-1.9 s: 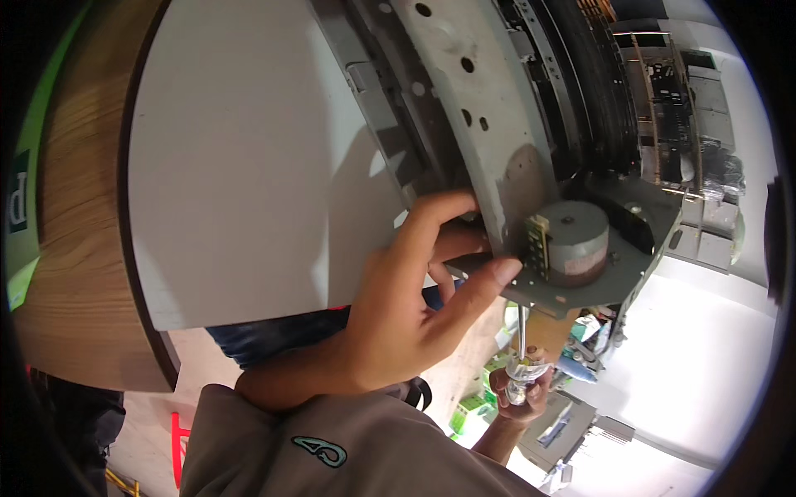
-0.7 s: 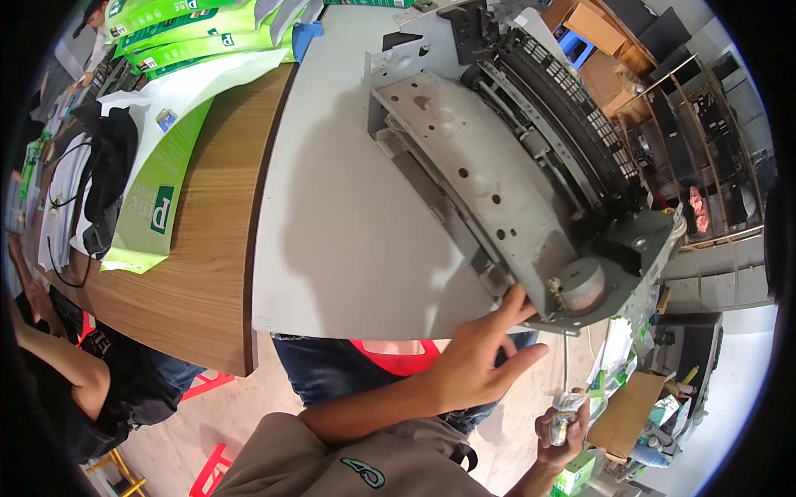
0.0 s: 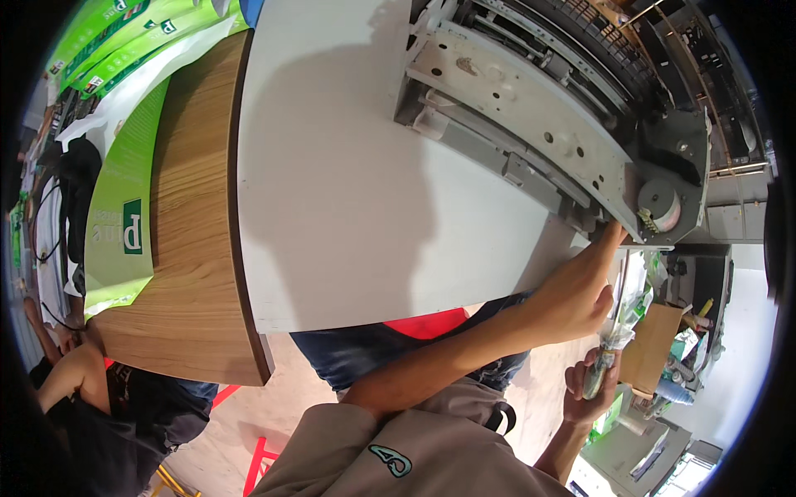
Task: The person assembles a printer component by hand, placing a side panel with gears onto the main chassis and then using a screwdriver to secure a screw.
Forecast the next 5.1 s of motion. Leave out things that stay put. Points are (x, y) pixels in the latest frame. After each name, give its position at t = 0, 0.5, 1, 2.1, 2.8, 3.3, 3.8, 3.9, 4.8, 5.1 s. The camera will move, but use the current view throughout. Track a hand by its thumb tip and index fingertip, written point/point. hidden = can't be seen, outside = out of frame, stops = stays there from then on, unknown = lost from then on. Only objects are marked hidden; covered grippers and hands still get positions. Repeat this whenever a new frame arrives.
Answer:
gray metal printer chassis: (547, 99) (489, 57) (489, 57) (385, 37) (397, 151) (397, 193) (392, 211) (398, 211) (412, 242) (454, 249)
long screwdriver with wrapped handle: (612, 333) (588, 296) (570, 264) (559, 286) (569, 318) (621, 230) hidden hidden hidden hidden
left hand: (607, 288)/(614, 206) (498, 249)/(502, 182) (267, 186)/(219, 143) (187, 101)/(183, 85) (272, 316)/(200, 282) (384, 291)/(392, 211) (371, 310)/(378, 248) (374, 313)/(385, 254) (409, 351)/(436, 286) (473, 342)/(489, 292)
right hand: (617, 368)/(611, 339) (589, 341)/(582, 308) (572, 323)/(570, 269) (552, 353)/(571, 288) (562, 369)/(582, 321) (609, 263)/(628, 238) (589, 248)/(607, 227) (588, 254)/(608, 232) (594, 277)/(621, 257) (617, 302)/(642, 282)

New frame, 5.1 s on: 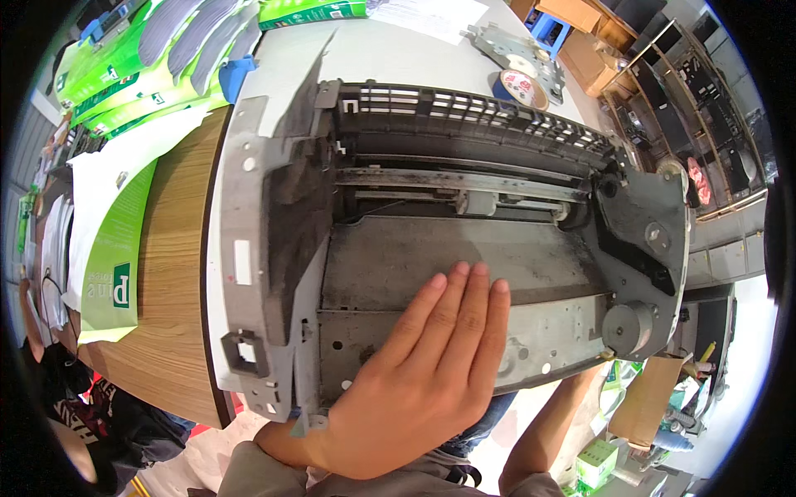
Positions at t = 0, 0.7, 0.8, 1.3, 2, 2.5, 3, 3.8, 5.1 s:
gray metal printer chassis: (454, 248) (466, 255) (467, 255) (478, 255) (498, 249) (466, 219) (401, 178) (401, 174) (417, 170)
long screwdriver with wrapped handle: hidden hidden hidden hidden hidden (691, 309) (688, 308) (615, 312) (612, 311)
left hand: (473, 342)/(489, 291) (482, 344)/(495, 300) (482, 346)/(495, 299) (457, 344)/(491, 296) (444, 352)/(500, 289) (336, 240)/(369, 191) (273, 160)/(348, 106) (282, 265)/(290, 230) (318, 284)/(315, 253)
right hand: (617, 301)/(642, 282) (624, 298)/(653, 283) (627, 298)/(656, 284) (643, 329)/(670, 317) unknown

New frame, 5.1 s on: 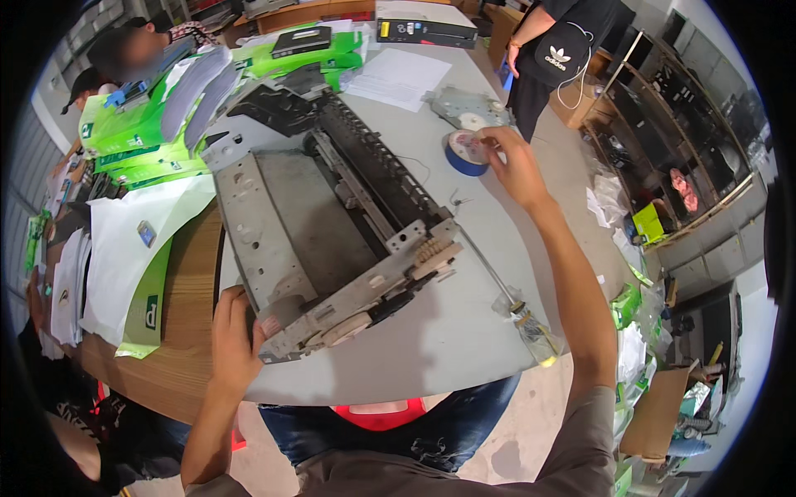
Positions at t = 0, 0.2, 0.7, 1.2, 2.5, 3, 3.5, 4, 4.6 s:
metal side panel with white gears: (470, 109) (470, 109) (470, 109) (470, 109) (474, 118) (480, 123) (578, 194) (466, 373) (421, 346)
left hand: (257, 325)/(251, 297) (257, 326)/(250, 297) (259, 326)/(253, 297) (254, 327)/(251, 296) (255, 324)/(250, 293) (252, 323)/(248, 293) (202, 350)/(187, 332) (383, 429)/(383, 425) (328, 387)/(298, 367)
right hand: (488, 151)/(484, 136) (470, 150)/(461, 137) (481, 139)/(473, 129) (488, 143)/(488, 129) (506, 116)/(524, 120) (517, 122)/(534, 122) (641, 217)/(653, 193) (548, 364)/(560, 313) (501, 303)/(500, 278)

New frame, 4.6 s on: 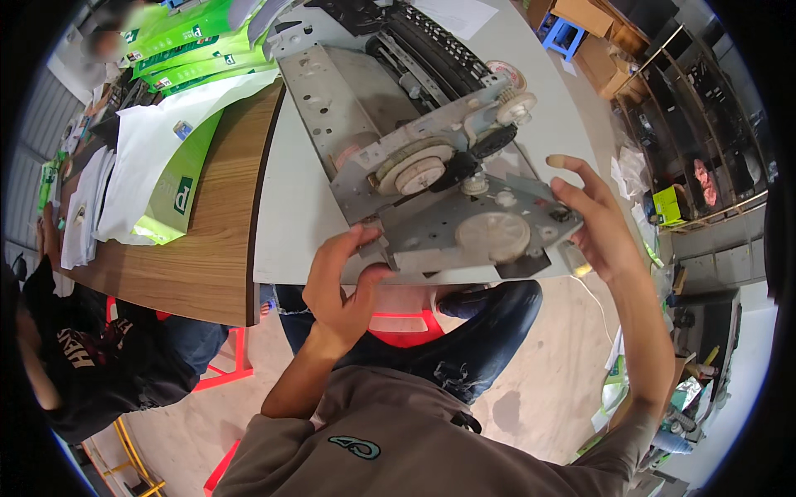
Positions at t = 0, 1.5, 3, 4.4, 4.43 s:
metal side panel with white gears: (470, 230) (447, 169) (478, 247) (469, 245) (469, 245)
left hand: (377, 260)/(355, 227) (374, 233)/(332, 221) (409, 310)/(381, 261) (422, 318)/(395, 268) (422, 318)/(395, 268)
right hand: (554, 181)/(549, 168) (542, 156)/(556, 111) (545, 269)/(548, 230) (512, 73)/(502, 64) (512, 72)/(503, 62)

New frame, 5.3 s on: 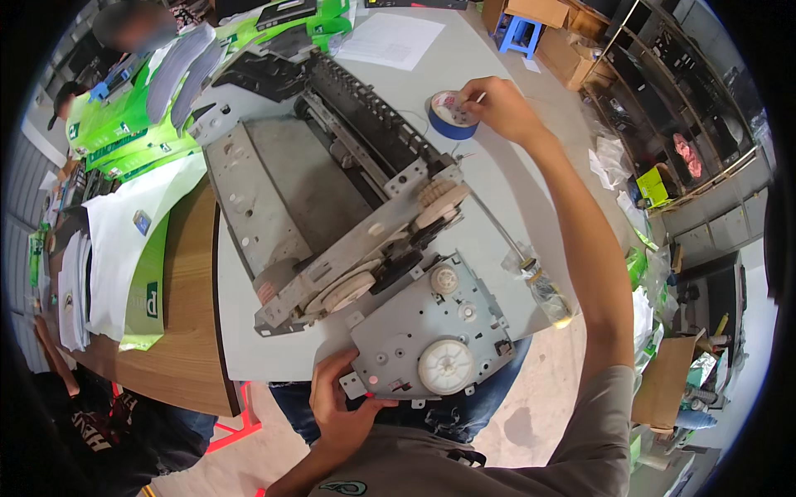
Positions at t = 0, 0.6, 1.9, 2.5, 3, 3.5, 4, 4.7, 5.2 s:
small metal coil spring: (474, 99) hidden (448, 279) (451, 278) hidden hidden hidden (434, 271) (463, 304)
right hand: (473, 108)/(464, 99) (439, 101)/(440, 94) (459, 281)/(459, 260) (462, 283)/(462, 255) (519, 326)/(523, 303) (515, 336)/(520, 310) (515, 344)/(525, 319) (442, 275)/(444, 253) (476, 306)/(475, 291)

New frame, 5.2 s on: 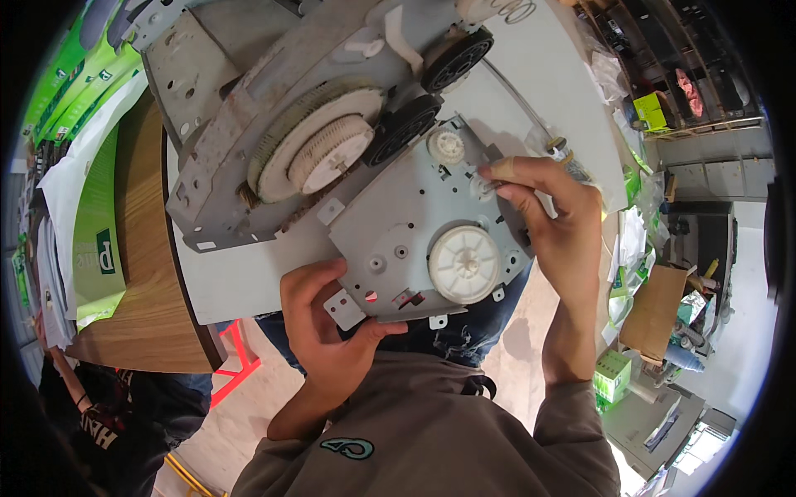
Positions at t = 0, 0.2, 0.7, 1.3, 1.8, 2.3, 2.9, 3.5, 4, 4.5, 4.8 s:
metal side panel with white gears: (429, 224) (429, 224) (428, 225) (433, 223) (432, 224) (430, 226) (428, 228) (433, 227) (449, 231) (470, 205) (485, 194)
small metal coil spring: (489, 184) (486, 184) (484, 185) (511, 178) (489, 261) (475, 155) (447, 136) (445, 141) (459, 138) (470, 116) (471, 102)
left hand: (405, 320)/(339, 266) (414, 330)/(335, 263) (408, 321)/(338, 264) (408, 322)/(338, 264) (406, 319)/(342, 264) (409, 317)/(341, 262) (409, 319)/(341, 261) (414, 338)/(363, 302) (391, 319)/(379, 304) (402, 305)/(365, 271) (394, 307)/(367, 257)
right hand: (504, 189)/(503, 167) (502, 189)/(499, 167) (500, 190)/(495, 170) (527, 185)/(528, 162) (505, 273)/(511, 248) (493, 161)/(499, 139) (466, 139)/(468, 114) (501, 137)/(511, 100) (557, 202)/(550, 181) (613, 164)/(580, 145) (636, 137)/(589, 121)

